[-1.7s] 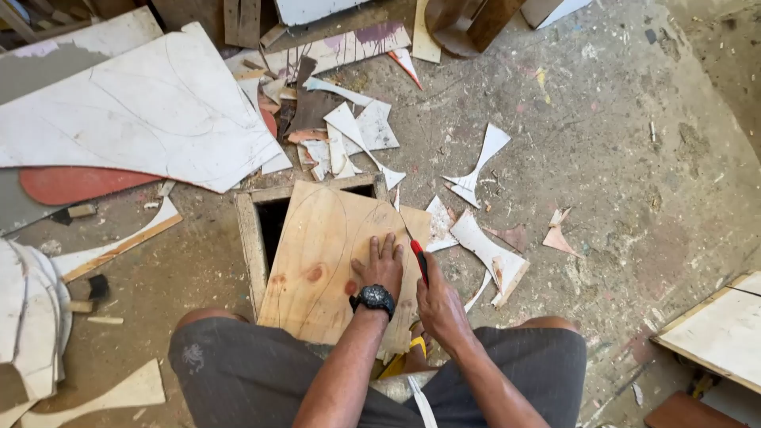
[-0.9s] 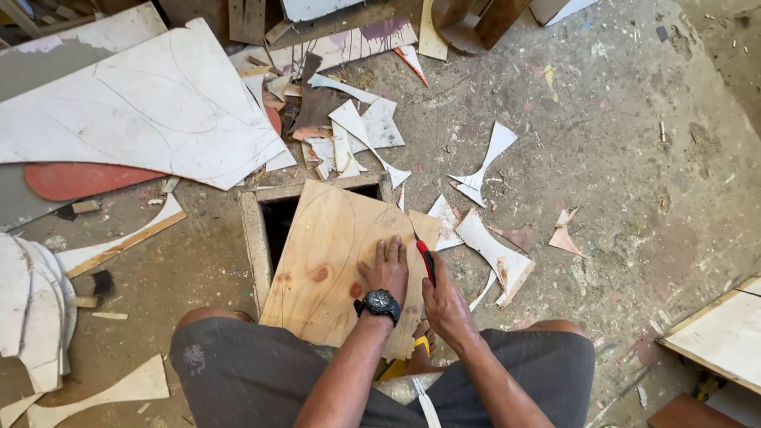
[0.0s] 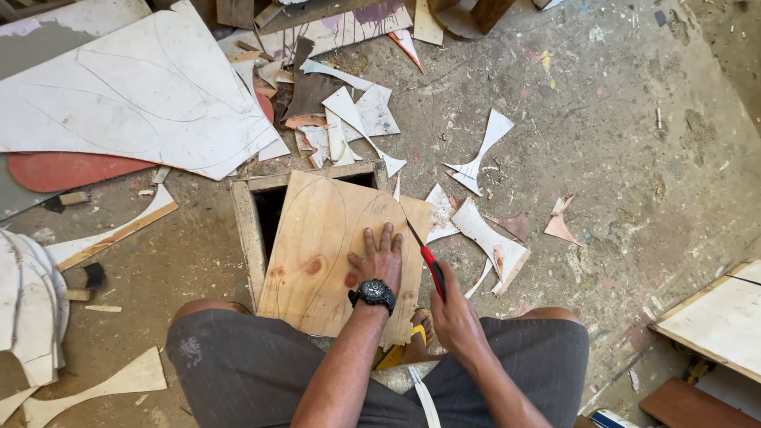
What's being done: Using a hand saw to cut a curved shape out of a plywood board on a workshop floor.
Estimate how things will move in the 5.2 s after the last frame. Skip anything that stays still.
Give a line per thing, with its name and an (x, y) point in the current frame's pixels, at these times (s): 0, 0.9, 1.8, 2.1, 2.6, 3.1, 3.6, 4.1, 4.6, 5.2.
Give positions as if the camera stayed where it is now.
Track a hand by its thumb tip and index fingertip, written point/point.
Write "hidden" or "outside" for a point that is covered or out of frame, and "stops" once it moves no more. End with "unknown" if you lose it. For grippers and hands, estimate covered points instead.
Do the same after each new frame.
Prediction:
hand saw with red and black handle: (427, 256) (432, 260) (434, 264) (418, 241) (412, 241) (420, 259) (408, 236) (437, 293) (409, 240) (408, 240)
right hand: (435, 296)/(439, 260) (443, 302)/(448, 265) (442, 306)/(445, 270) (423, 276)/(426, 246) (420, 274)/(421, 244) (428, 299)/(435, 264) (415, 265)/(417, 238) (444, 344)/(448, 304) (416, 269)/(420, 241) (415, 273)/(417, 245)

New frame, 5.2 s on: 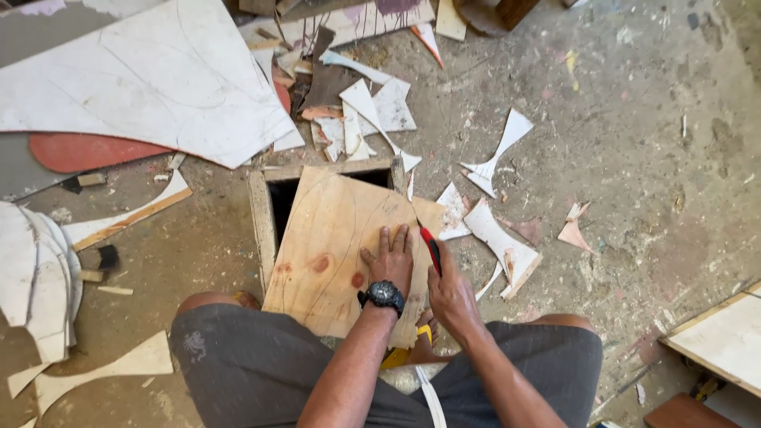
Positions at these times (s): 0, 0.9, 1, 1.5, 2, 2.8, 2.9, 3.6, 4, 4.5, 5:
hand saw with red and black handle: (426, 235) (459, 299) (453, 291) (433, 239) (429, 248) (461, 311) (449, 282) (436, 240) (437, 241) (442, 256) (435, 243)
left hand: (394, 262)/(409, 236) (400, 264)/(411, 236) (401, 264)/(411, 236) (395, 267)/(412, 235) (396, 262)/(413, 237) (405, 261)/(413, 233) (406, 259)/(411, 233) (389, 277)/(415, 232) (394, 261)/(416, 233) (384, 291)/(411, 235) (400, 259)/(417, 236)
right hand: (431, 270)/(434, 241) (470, 358)/(481, 316) (460, 348)/(470, 307) (435, 275)/(440, 245) (427, 285)/(438, 262) (466, 363)/(474, 322) (453, 326)/(460, 286) (438, 276)/(440, 243) (439, 276)/(440, 243) (449, 292)/(453, 258) (435, 279)/(438, 246)

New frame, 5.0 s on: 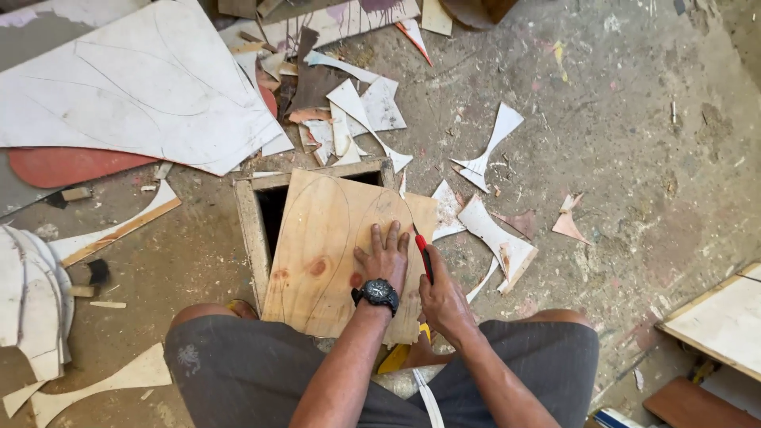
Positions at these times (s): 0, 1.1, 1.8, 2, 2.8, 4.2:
hand saw with red and black handle: (421, 243) (450, 291) (421, 243) (417, 235) (420, 245) (427, 257)
left hand: (388, 259)/(405, 236) (379, 290)/(402, 235) (378, 274)/(405, 237) (389, 260)/(405, 237) (386, 263)/(405, 238) (396, 264)/(406, 239)
right hand: (422, 279)/(425, 246) (459, 339)/(465, 300) (423, 277)/(425, 246) (420, 265)/(421, 238) (422, 280)/(425, 248) (434, 297)/(440, 264)

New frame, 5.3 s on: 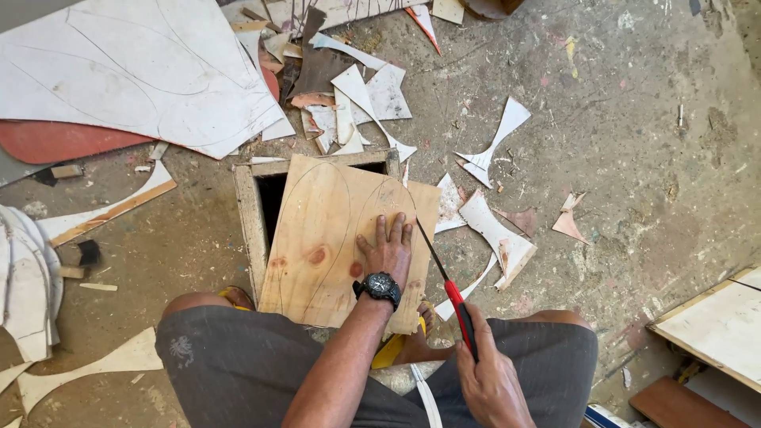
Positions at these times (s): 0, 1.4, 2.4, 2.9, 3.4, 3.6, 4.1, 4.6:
hand saw with red and black handle: (452, 291) (459, 297) (420, 230) (428, 238) (425, 233) (425, 234) (442, 261) (439, 268)
left hand: (392, 257)/(407, 224) (389, 271)/(408, 221) (362, 281)/(399, 222) (394, 251)/(412, 225) (390, 253)/(407, 222) (392, 252)/(408, 223) (379, 285)/(404, 219) (379, 280)/(405, 217)
right hand: (463, 347)/(472, 304) (471, 350)/(481, 310) (425, 265)/(429, 236) (427, 276)/(434, 245) (428, 269)/(432, 237) (430, 270)/(436, 241) (453, 307)/(458, 272) (442, 312)/(451, 273)

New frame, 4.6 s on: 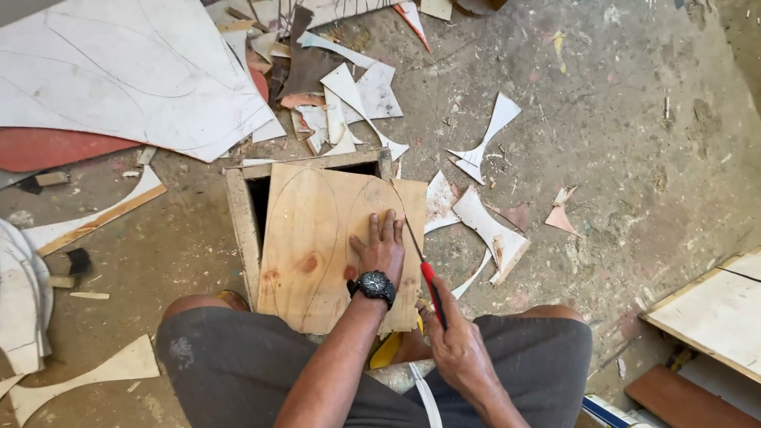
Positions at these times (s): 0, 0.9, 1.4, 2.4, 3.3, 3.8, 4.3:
hand saw with red and black handle: (427, 271) (421, 257) (413, 240) (418, 248) (417, 243) (422, 258) (413, 235)
left hand: (369, 284)/(394, 221) (376, 258)/(396, 226) (368, 270)/(396, 223) (381, 262)/(393, 224) (366, 290)/(393, 223) (369, 284)/(392, 224) (372, 272)/(398, 226)
right hand: (430, 315)/(438, 276) (419, 298)/(418, 258) (413, 276)/(418, 241) (428, 285)/(430, 250) (425, 275)/(429, 245) (428, 298)/(435, 262) (414, 270)/(417, 238)

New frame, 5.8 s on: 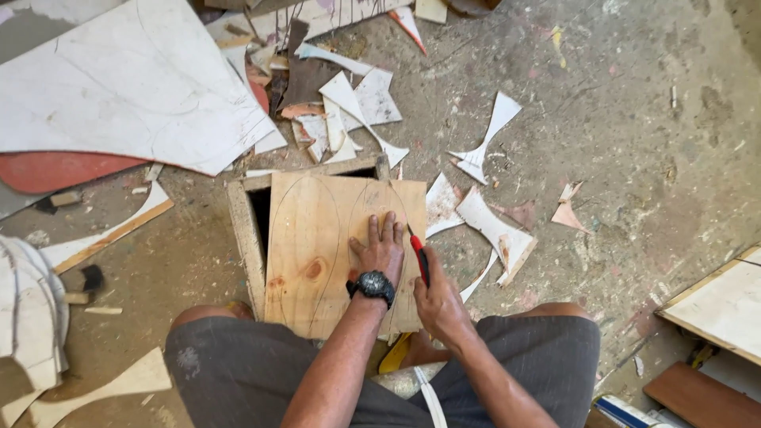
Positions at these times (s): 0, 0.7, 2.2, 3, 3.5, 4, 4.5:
hand saw with red and black handle: (416, 244) (416, 243) (421, 249) (424, 250) (416, 237) (446, 284) (420, 240)
left hand: (376, 287)/(395, 223) (379, 293)/(392, 225) (379, 290)/(396, 222) (379, 287)/(396, 227) (380, 292)/(398, 228) (382, 290)/(398, 227) (381, 263)/(403, 227)
right hand: (418, 278)/(425, 245) (420, 278)/(428, 247) (426, 286)/(434, 252) (433, 288)/(437, 253) (424, 272)/(429, 241) (457, 331)/(464, 296) (422, 276)/(427, 244)

